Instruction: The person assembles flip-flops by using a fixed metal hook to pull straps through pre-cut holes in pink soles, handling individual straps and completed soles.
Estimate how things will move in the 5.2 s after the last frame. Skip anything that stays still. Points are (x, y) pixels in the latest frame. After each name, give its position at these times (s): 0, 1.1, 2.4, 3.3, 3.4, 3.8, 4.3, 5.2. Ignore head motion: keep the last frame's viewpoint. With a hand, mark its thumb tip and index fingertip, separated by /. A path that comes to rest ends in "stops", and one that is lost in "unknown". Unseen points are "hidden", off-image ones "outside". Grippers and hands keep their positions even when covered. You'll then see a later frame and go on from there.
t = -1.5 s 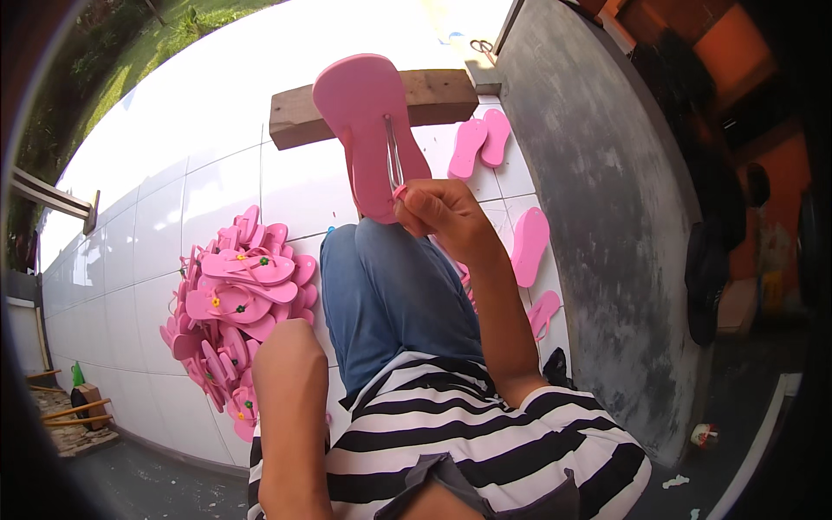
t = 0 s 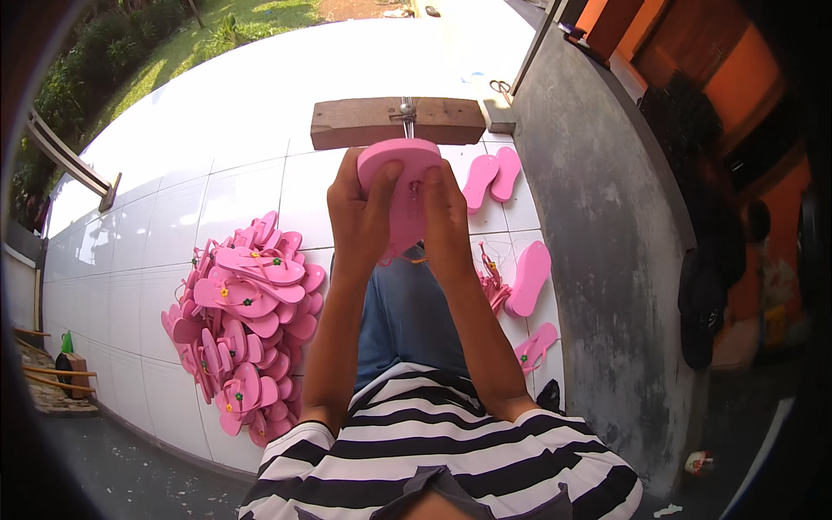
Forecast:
pink flip-flop with yellow flower: (403, 195) (409, 258) (469, 324) (440, 231) (443, 225) (461, 220) (466, 229) (392, 257)
pink flip-flop with green flower: (534, 347) (534, 347) (534, 347) (539, 342) (546, 329) (484, 283) (467, 240) (369, 268)
left hand: (390, 157)/(389, 155) (402, 248)/(388, 239) (448, 306)/(442, 301) (436, 272)/(442, 249) (436, 254)/(444, 241) (434, 245)/(456, 248) (432, 260)/(456, 265) (376, 332)/(386, 311)
right hand: (430, 166)/(404, 160) (413, 284)/(430, 242) (464, 319)/(461, 303) (519, 355)/(541, 361) (523, 348)/(542, 351) (469, 351)/(515, 312) (440, 307)/(488, 277) (392, 345)/(410, 298)

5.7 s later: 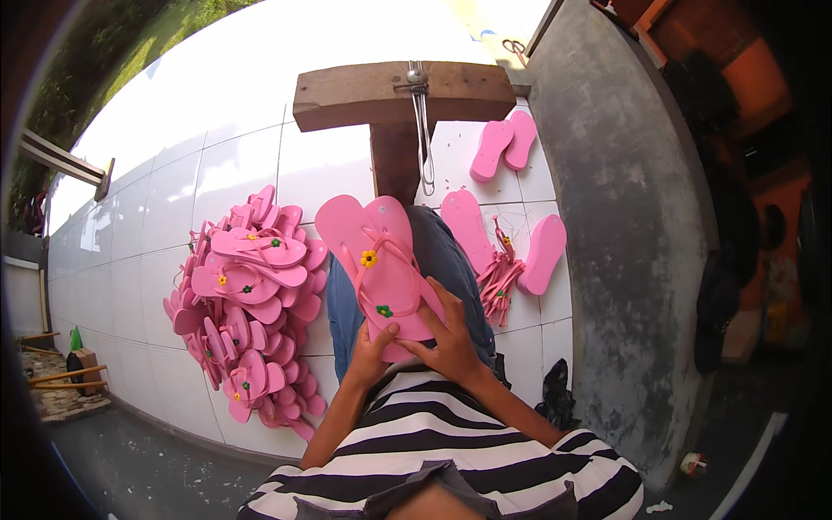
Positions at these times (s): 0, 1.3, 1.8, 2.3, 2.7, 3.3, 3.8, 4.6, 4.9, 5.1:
pink flip-flop with yellow flower: (390, 247) (212, 337) stops
pink flip-flop with green flower: (372, 270) (221, 330) stops
pink flip-flop sole: (468, 229) (462, 224) (472, 220) (436, 248) (417, 220) (418, 185) (405, 121) stops
pink flip-flop sole: (543, 253) (543, 253) (543, 253) (543, 253) (543, 253) (543, 253) (543, 253) (556, 231) (508, 255) (458, 267)
left hand: (388, 324)/(389, 303) (317, 310)/(290, 299) (430, 256)/(420, 230) (422, 277)/(436, 255) (413, 243)/(399, 221) (426, 174)/(411, 128) (414, 101)/(395, 53) (420, 98)/(401, 41) (485, 283)/(465, 218) (438, 281)/(448, 250)
right hand: (402, 343)/(413, 301) (462, 242)/(481, 231) (459, 259)/(490, 238) (448, 275)/(469, 245) (443, 236)/(453, 209) (445, 186)/(465, 145) (454, 160)/(482, 134) (532, 250)/(565, 256) (461, 280)/(526, 249) (435, 293)/(489, 244)

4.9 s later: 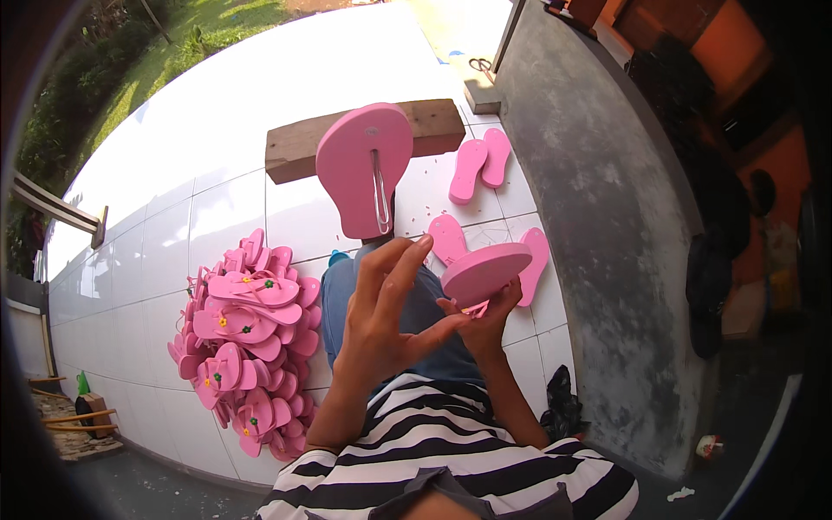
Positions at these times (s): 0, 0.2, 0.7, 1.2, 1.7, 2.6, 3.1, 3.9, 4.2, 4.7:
pink flip-flop sole: (364, 166) (364, 166) (364, 166) (364, 166) (364, 166) (346, 162) (340, 152) (340, 155) (333, 174) (333, 174)
pink flip-flop sole: (486, 273) (427, 292) (394, 237) (387, 221) (392, 210) (381, 174) (377, 173) (370, 171) (379, 174) (379, 174)
pink strap with green flower: hidden hidden hidden hidden hidden hidden hidden (495, 235) (433, 282) (387, 329)
pink strap with yellow flower: hidden hidden hidden hidden hidden hidden hidden (492, 249) (450, 280) (460, 322)
left hand: (454, 304)/(425, 248) (415, 306)/(417, 277) (384, 256)/(366, 231) (369, 231)/(355, 209) (376, 193)/(352, 172) (360, 150)/(345, 125) (354, 141)/(337, 123) (336, 141)/(324, 124) (441, 286)/(426, 255) (386, 315)/(394, 327)
right hand: (444, 303)/(505, 265) (416, 317)/(460, 266) (417, 254)/(425, 226) (407, 240)/(416, 186) (405, 205)/(428, 161) (423, 195)/(447, 189) (461, 261)/(467, 249) (515, 219)/(510, 211) (443, 270)/(442, 251) (450, 322)/(443, 320)

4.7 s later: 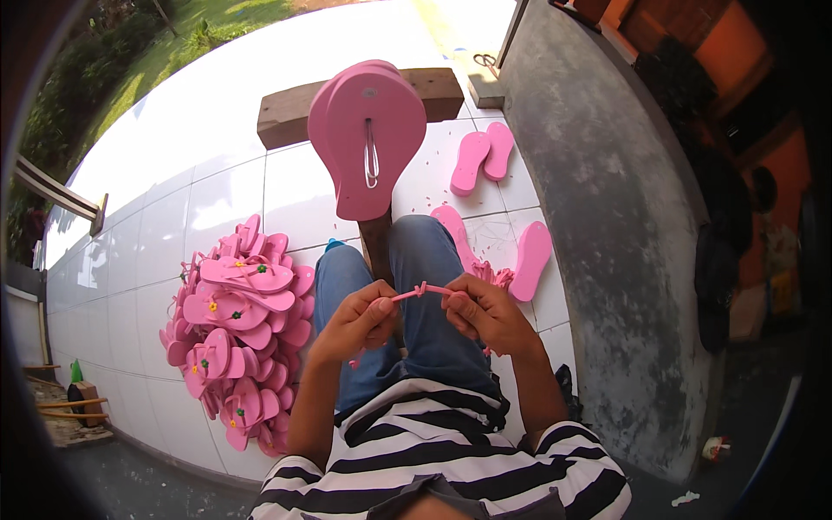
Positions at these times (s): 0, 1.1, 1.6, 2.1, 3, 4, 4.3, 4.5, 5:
pink flip-flop sole: (325, 130) (325, 130) (325, 130) (325, 130) (325, 120) (346, 104) stops
pink flip-flop sole: (372, 140) (372, 140) (372, 140) (372, 140) (376, 135) (387, 166) (392, 182) (392, 189) (415, 281)
pink strap with green flower: (380, 312) (338, 305) (370, 272) (393, 255) (412, 213) hidden hidden hidden hidden
pink strap with yellow flower: (458, 303) (407, 298) (390, 328) stops
left hand: (379, 297)/(388, 311) (298, 269)/(318, 261) (353, 236)/(376, 219) (405, 269)/(381, 222) (329, 140)/(327, 102) (363, 155)/(357, 137) (368, 169)/(362, 145) (368, 182)/(361, 157) (402, 268)/(391, 247)
right hand: (448, 305)/(440, 305) (401, 281)/(400, 283) (410, 257)/(408, 252) (393, 242)/(388, 229) (392, 207)/(395, 193) (388, 179)/(406, 131) (385, 180)/(392, 143) (380, 189)/(394, 154) (409, 279)/(444, 245)

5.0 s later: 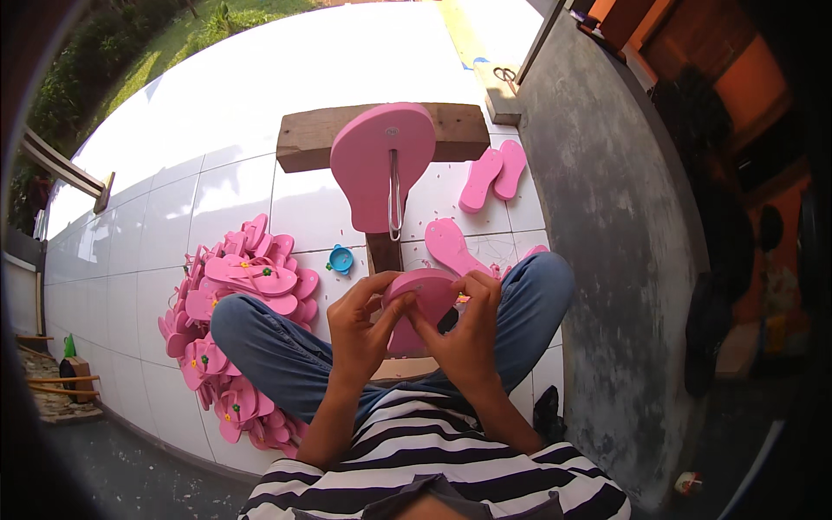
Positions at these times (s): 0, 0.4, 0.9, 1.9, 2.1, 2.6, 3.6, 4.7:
pink flip-flop sole: (419, 307) (405, 281) (439, 281) (435, 211) (415, 161) stops
pink strap with green flower: hidden (413, 343) (409, 326) (398, 285) (394, 276) (404, 265) (407, 277) (427, 277)
left hand: (409, 298)/(400, 276) (388, 288)/(373, 268) (384, 296)/(361, 262) (397, 221)/(368, 203) (387, 155)/(359, 155) (393, 300)/(393, 296) (355, 195)/(355, 185) (389, 153)/(370, 135)
right hand: (414, 307)/(451, 279) (404, 301)/(384, 310) (428, 290)/(445, 261) (406, 234)/(450, 172) (405, 173)/(480, 132) (417, 302)/(411, 304) (413, 240)/(416, 222) (401, 215)/(406, 203)

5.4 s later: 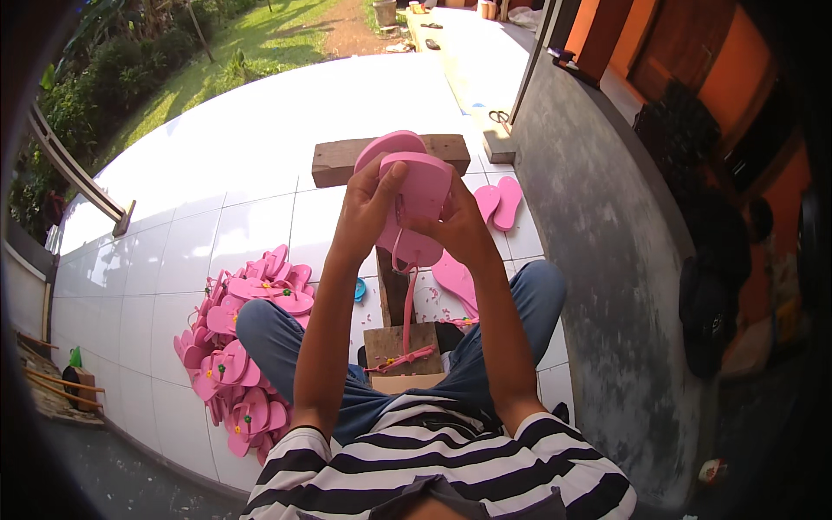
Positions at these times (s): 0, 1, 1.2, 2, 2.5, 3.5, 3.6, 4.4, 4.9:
pink flip-flop sole: (415, 205) (415, 235) (422, 234) (408, 307) (386, 299) (389, 224) (390, 213) (386, 191) (386, 191)
pink strap with green flower: (407, 292) (431, 295) (414, 331) (413, 338) (425, 363) (383, 300) (371, 303) (386, 282) (399, 256)
left hand: (400, 162)/(414, 164) (414, 202)/(422, 199) (422, 192)/(427, 195) (396, 264)/(405, 265) (378, 277)/(377, 261) (408, 220)/(372, 189) (402, 201)/(368, 168) (398, 320)/(399, 313) (424, 277)/(415, 273)
right hand: (401, 218)/(412, 165) (398, 232)/(399, 191) (403, 219)/(408, 195) (401, 313)/(412, 298) (404, 331)/(410, 321) (410, 245)/(423, 230) (411, 227)/(421, 215) (421, 323)/(422, 325) (429, 240)/(414, 247)

